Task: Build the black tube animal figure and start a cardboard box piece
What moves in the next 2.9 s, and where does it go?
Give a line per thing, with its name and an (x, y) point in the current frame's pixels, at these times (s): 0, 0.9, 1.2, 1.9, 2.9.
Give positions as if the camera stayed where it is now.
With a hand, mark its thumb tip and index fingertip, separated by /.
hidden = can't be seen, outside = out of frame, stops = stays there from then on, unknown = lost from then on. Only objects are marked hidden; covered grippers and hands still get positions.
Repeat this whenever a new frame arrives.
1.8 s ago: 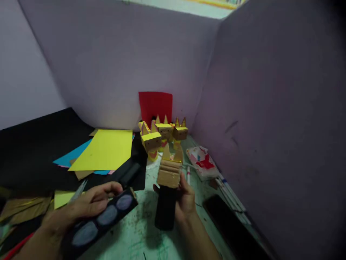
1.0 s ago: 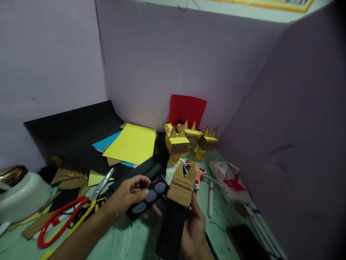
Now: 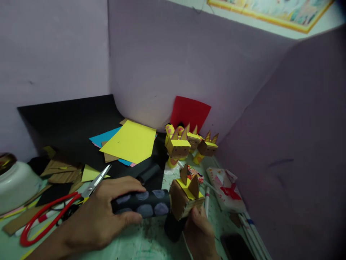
black tube with pale spots: (143, 204) (141, 206) (147, 199) (158, 191) (163, 180)
cardboard animal head on black tube: (185, 200) (181, 198) (182, 198) (184, 200) (168, 212)
left hand: (136, 214)/(145, 192) (144, 204)/(146, 193) (123, 183)/(135, 178) (151, 179)/(143, 159) (176, 188)/(173, 179)
right hand: (191, 207)/(190, 188) (184, 205)/(181, 185) (186, 198)/(180, 184) (188, 198)/(180, 183) (177, 198)/(168, 188)

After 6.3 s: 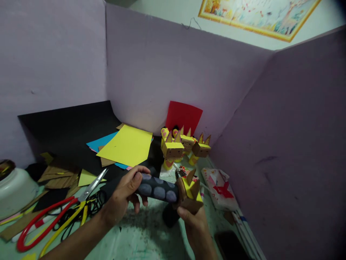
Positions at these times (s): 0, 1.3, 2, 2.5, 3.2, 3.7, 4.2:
black tube with pale spots: (157, 188) (184, 178) (197, 204) (195, 198) (187, 199) (189, 202) (191, 208)
cardboard animal head on black tube: (189, 196) (160, 204) (161, 210) (159, 204) (152, 198) (153, 200) (153, 204)
left hand: (143, 172)/(149, 173) (156, 192)/(161, 195) (163, 204)/(168, 190) (161, 199)/(165, 185) (153, 191)/(158, 180) (154, 195)/(161, 181) (153, 199)/(164, 186)

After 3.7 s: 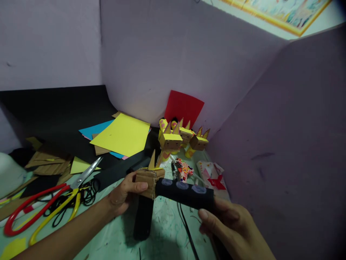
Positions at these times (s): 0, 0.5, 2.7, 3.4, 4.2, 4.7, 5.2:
black tube with pale spots: (185, 194) (185, 199) (131, 179) (149, 170) (163, 166) (134, 179) (134, 178)
cardboard animal head on black tube: (148, 190) (147, 194) (163, 197) (177, 187) (184, 195) (165, 193) (165, 196)
short plain black tube: (142, 164) (142, 164) (142, 164) (122, 172) (137, 170) (124, 184) (125, 182)
right hand: (200, 213)/(197, 219) (195, 212)/(196, 226) (167, 193)/(158, 178) (175, 191)/(186, 173) (184, 189)/(193, 177) (161, 197)/(177, 173) (157, 202)/(176, 174)

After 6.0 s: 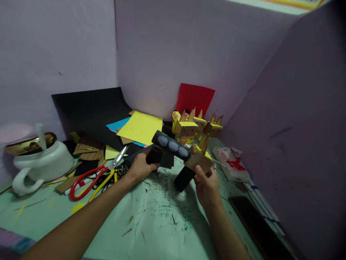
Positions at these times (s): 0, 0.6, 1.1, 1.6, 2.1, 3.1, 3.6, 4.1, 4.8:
black tube with pale spots: (171, 146) (182, 143) (181, 144) (170, 146) (163, 152) stops
cardboard animal head on black tube: (196, 165) (190, 178) (199, 163) (189, 161) (182, 163) stops
short plain black tube: (154, 155) (148, 152) (151, 148) (146, 145) (149, 147) (164, 168) (163, 169) (154, 164) (146, 157)
floral patterned glue gun: (202, 153) (202, 153) (202, 153) (202, 153) (202, 153) (202, 153) (202, 153) (201, 152) (209, 151)
left hand: (158, 164)/(158, 155) (147, 156)/(145, 146) (153, 156)/(150, 148) (151, 147)/(147, 142) (153, 150)/(149, 144) (168, 173)/(165, 164) (169, 173)/(164, 164) (158, 169)/(154, 160) (149, 161)/(147, 152)
right hand: (196, 165)/(199, 154) (195, 162)/(181, 167) (204, 162)/(194, 159) (193, 162)/(185, 158) (192, 160)/(188, 158) (248, 163)/(248, 170) (214, 171)/(214, 169) (199, 154)/(203, 161) (201, 154)/(205, 159)

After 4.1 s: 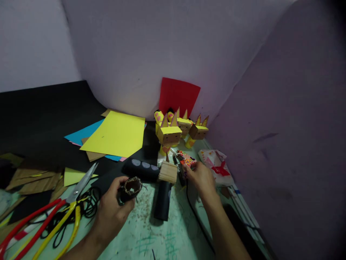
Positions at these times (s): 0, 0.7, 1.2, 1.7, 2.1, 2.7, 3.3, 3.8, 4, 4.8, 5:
black tube with pale spots: (142, 170) (142, 170) (142, 170) (142, 170) (142, 170) (142, 170) (153, 168) (202, 173) (195, 184) (159, 168) (145, 170)
cardboard animal head on black tube: (167, 181) (167, 181) (167, 181) (167, 181) (167, 181) (167, 181) (176, 195) (192, 210) (196, 227) (174, 193) (169, 189)
short plain black tube: (130, 189) (120, 181) (127, 184) (141, 210) (137, 211) (137, 211) (137, 211) (136, 211) (136, 211) (135, 210) (138, 202)
floral patterned glue gun: (186, 161) (194, 160) (211, 168) (212, 173) (210, 175) (180, 167) (192, 169) (221, 194) (223, 206) (198, 178) (191, 174)
left hand: (134, 196)/(130, 182) (122, 187)/(120, 173) (130, 192)/(131, 177) (124, 224)/(147, 196) (128, 194)/(131, 189) (147, 184)/(148, 185) (137, 186)/(140, 185) (187, 227)/(169, 176) (189, 213)/(168, 171) (138, 230)/(140, 188) (143, 216)/(145, 197)
right hand: (184, 165)/(188, 172) (186, 164)/(191, 170) (194, 176)/(199, 180) (193, 180)/(197, 187) (188, 181)/(190, 184) (165, 175)/(178, 169) (173, 177)/(181, 169) (208, 198)/(187, 193) (213, 215)/(189, 200) (177, 182)/(184, 179) (171, 179)/(178, 177)

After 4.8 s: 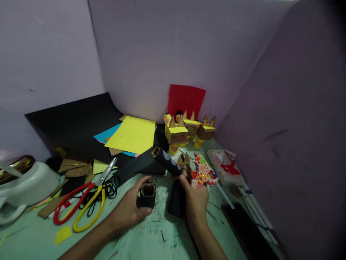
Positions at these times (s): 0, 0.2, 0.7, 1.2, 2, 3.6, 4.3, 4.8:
black tube with pale spots: (167, 162) (154, 163) (149, 166) stops
cardboard animal head on black tube: (180, 184) (175, 180) (170, 184) stops
short plain black tube: (146, 195) (149, 189) (143, 179) (146, 187) (148, 176) (153, 186) (148, 186) (151, 189)
floral patterned glue gun: (203, 173) (196, 169) (213, 170) (186, 178) (191, 173) (188, 174) (191, 176) (192, 186)
left hand: (148, 210)/(150, 178) (153, 200)/(154, 186) (153, 184)/(151, 177) (152, 195)/(151, 182) (144, 175)/(151, 168) (152, 180)/(161, 181) (154, 194)/(154, 177) (156, 201)/(156, 182)
right hand: (182, 175)/(190, 174) (177, 172)/(184, 172) (193, 173)/(198, 172) (175, 189)/(177, 196) (178, 182)/(179, 178) (176, 179)/(174, 178) (179, 183)/(178, 180) (180, 195)/(181, 189)

